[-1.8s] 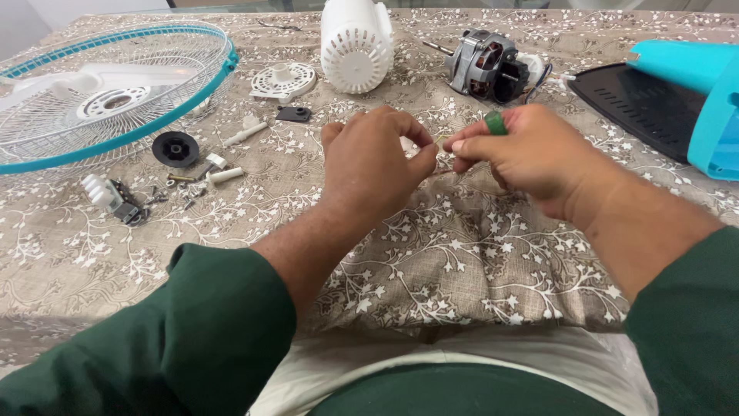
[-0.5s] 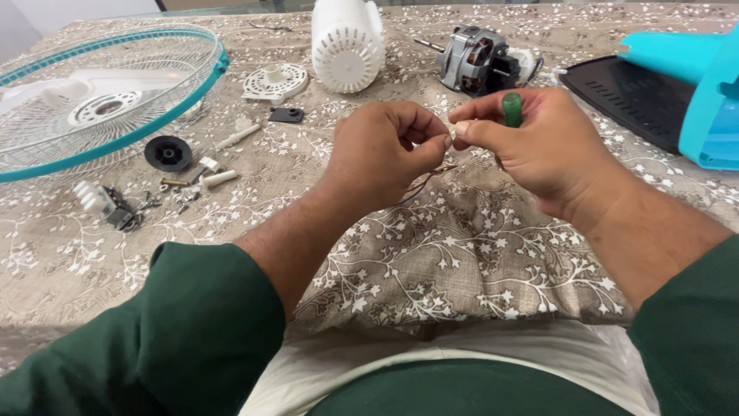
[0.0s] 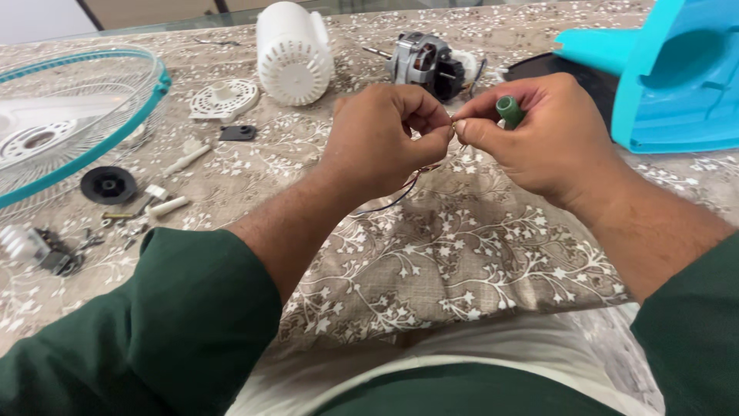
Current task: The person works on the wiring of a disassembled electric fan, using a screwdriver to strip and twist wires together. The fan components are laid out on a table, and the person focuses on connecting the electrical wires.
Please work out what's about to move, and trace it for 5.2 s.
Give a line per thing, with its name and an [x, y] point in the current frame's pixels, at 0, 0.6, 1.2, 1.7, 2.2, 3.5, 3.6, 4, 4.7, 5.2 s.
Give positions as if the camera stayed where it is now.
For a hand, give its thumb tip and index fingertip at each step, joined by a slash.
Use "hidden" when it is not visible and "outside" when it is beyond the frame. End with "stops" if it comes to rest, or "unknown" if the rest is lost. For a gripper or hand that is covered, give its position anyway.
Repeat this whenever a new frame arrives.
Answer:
green-handled screwdriver: [509, 112] [625, 91] [620, 107] [543, 121] [517, 125] [421, 194] [417, 202] [460, 171] [439, 180] [437, 180]
bundle of coloured motor wires: [418, 176] [501, 169] [493, 185] [430, 198] [426, 173] [375, 207] [372, 216] [401, 208] [400, 218] [391, 193]
left hand: [448, 137]/[437, 129] [549, 110]/[537, 113] [560, 129]/[547, 126] [484, 142]/[477, 139] [424, 138]/[416, 142] [368, 210]/[373, 234] [367, 221]/[369, 240] [238, 205]/[232, 200] [373, 228]/[377, 210] [341, 198]/[336, 191]
right hand: [461, 130]/[460, 124] [561, 103]/[559, 100] [576, 119]/[581, 116] [511, 133]/[517, 131] [489, 140]/[491, 135] [383, 221]/[393, 214] [377, 232]/[380, 222] [421, 199]/[433, 187] [409, 190]/[411, 174] [411, 194]/[417, 183]

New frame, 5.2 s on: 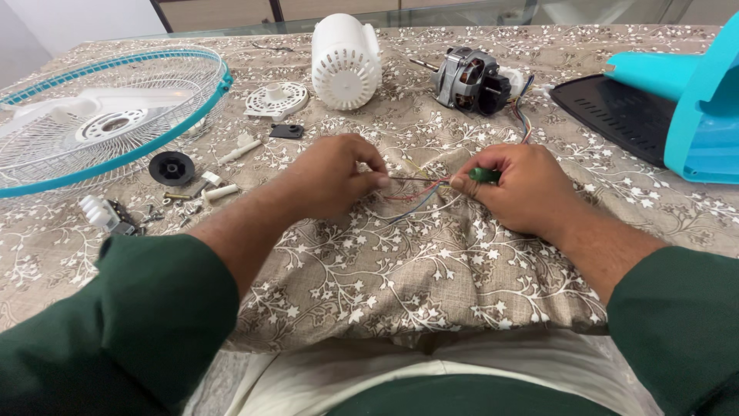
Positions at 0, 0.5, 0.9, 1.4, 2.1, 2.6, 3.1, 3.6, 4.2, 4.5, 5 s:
green-handled screwdriver: [483, 176] [490, 167] [491, 168] [490, 170] [494, 169] [492, 169] [462, 168] [460, 175] [463, 179] [460, 182] [467, 178]
bundle of coloured motor wires: [436, 185] [441, 172] [443, 172] [444, 172] [448, 170] [444, 179] [433, 186] [430, 192] [430, 192] [426, 194] [432, 192]
left hand: [389, 185]/[384, 179] [362, 169]/[359, 171] [362, 155]/[361, 163] [353, 149]/[357, 166] [348, 117]/[357, 155] [407, 163]/[407, 158] [418, 154]/[411, 162] [393, 115]/[385, 170] [416, 140]/[407, 160] [411, 122]/[397, 170] [425, 160]/[417, 158]
right hand: [455, 187]/[462, 178] [460, 174]/[471, 170] [463, 175]/[476, 171] [461, 179]/[473, 173] [464, 172]/[475, 171] [460, 171]/[480, 176] [434, 172]/[437, 167] [436, 174]/[439, 168] [436, 175]/[436, 167] [434, 174]/[437, 168] [438, 173]/[442, 166]

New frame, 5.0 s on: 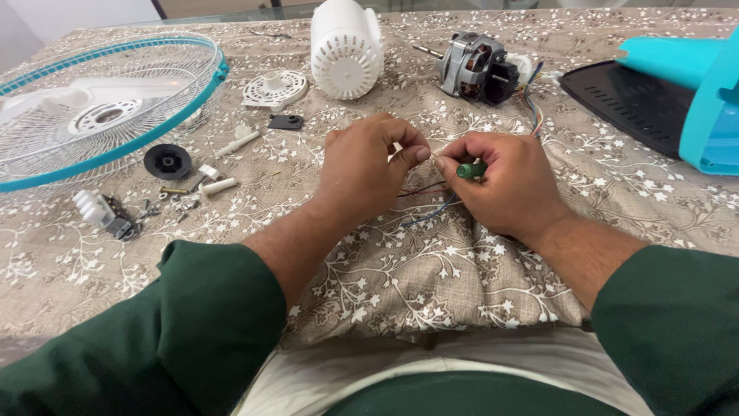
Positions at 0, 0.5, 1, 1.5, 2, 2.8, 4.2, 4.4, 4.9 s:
green-handled screwdriver: [471, 171] [466, 176] [470, 170] [466, 177] [476, 153] [481, 162] [477, 164] [473, 151] [460, 72]
left hand: [428, 153]/[420, 151] [423, 125]/[409, 161] [429, 147]/[420, 147] [428, 127]/[404, 168] [367, 162]/[361, 162] [380, 187]/[377, 178] [390, 189]/[381, 184] [393, 190]/[382, 189] [380, 192]/[381, 189]
right hand: [442, 166]/[446, 159] [438, 171]/[442, 161] [440, 165]/[444, 158] [439, 172]/[441, 165] [451, 152]/[458, 152] [454, 172]/[450, 166] [441, 185]/[456, 164] [448, 172]/[460, 156] [463, 7]/[448, 73]

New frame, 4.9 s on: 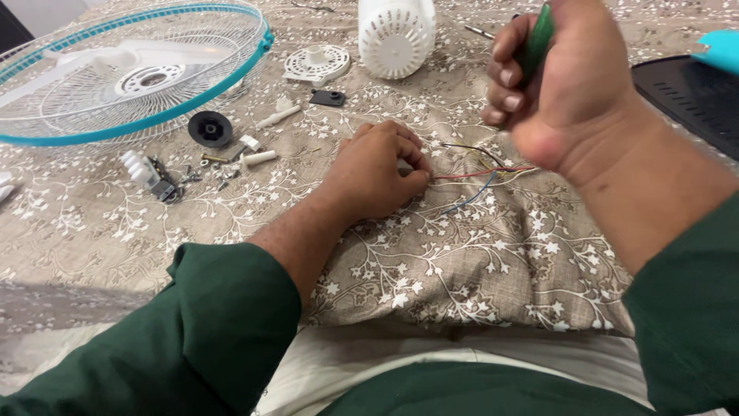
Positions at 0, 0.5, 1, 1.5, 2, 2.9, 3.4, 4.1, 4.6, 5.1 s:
green-handled screwdriver: [531, 55] [488, 106] [490, 110] [488, 111] [489, 112] [499, 116] [486, 110] [469, 112] [500, 107] [502, 111]
bundle of coloured motor wires: [491, 172] [448, 180] [445, 180] [444, 177] [442, 178] [445, 177] [443, 176] [438, 173] [450, 176] [447, 175]
left hand: [423, 180]/[423, 176] [416, 179]/[417, 172] [416, 176]/[417, 170] [416, 180]/[416, 169] [416, 177]/[414, 168] [419, 178]/[410, 174] stops
right hand: outside/[517, 55] [494, 59]/[490, 107] [500, 62]/[493, 113] [498, 66]/[488, 116] [500, 68]/[489, 118] [520, 68]/[501, 119] [497, 67]/[481, 120] [476, 71]/[465, 122] [507, 70]/[500, 107] [514, 74]/[501, 116]

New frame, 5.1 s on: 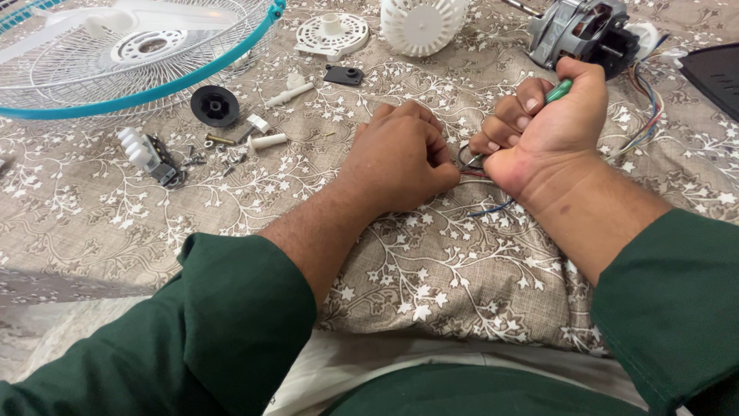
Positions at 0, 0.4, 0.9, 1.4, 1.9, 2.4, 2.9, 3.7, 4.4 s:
green-handled screwdriver: [544, 104] [543, 105] [535, 100] [516, 121] [518, 104] [538, 97] [543, 102] [565, 89] [536, 97]
right hand: [562, 62]/[542, 111] [561, 62]/[542, 113] [550, 54]/[531, 110] [528, 77]/[505, 136] [529, 60]/[512, 118] [547, 62]/[535, 107] [559, 61]/[539, 110] [588, 44]/[564, 92] [552, 53]/[529, 105]

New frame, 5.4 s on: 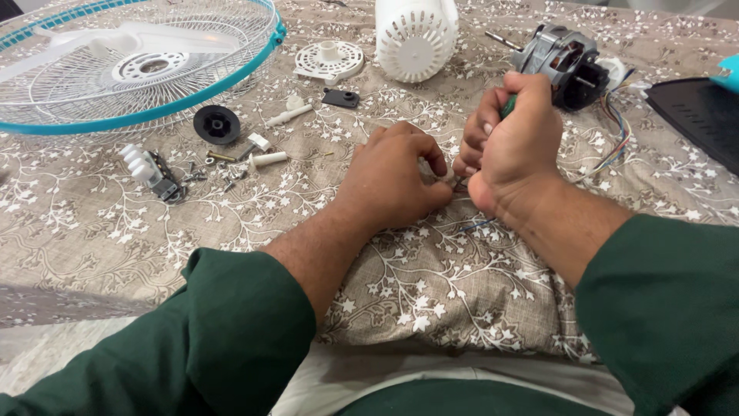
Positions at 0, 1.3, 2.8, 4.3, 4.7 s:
green-handled screwdriver: [506, 110] [485, 95] [513, 167] [511, 176] [589, 99]
bundle of coloured motor wires: [461, 190] [462, 195] [469, 182] [476, 181] [517, 186]
left hand: [445, 193]/[435, 180] [439, 196]/[436, 186] [444, 177]/[438, 171] [467, 161]/[450, 139] [474, 160]/[440, 113]
right hand: [511, 74]/[501, 128] [487, 68]/[484, 107] [478, 184]/[493, 169] [493, 182]/[497, 173] [607, 34]/[570, 103]

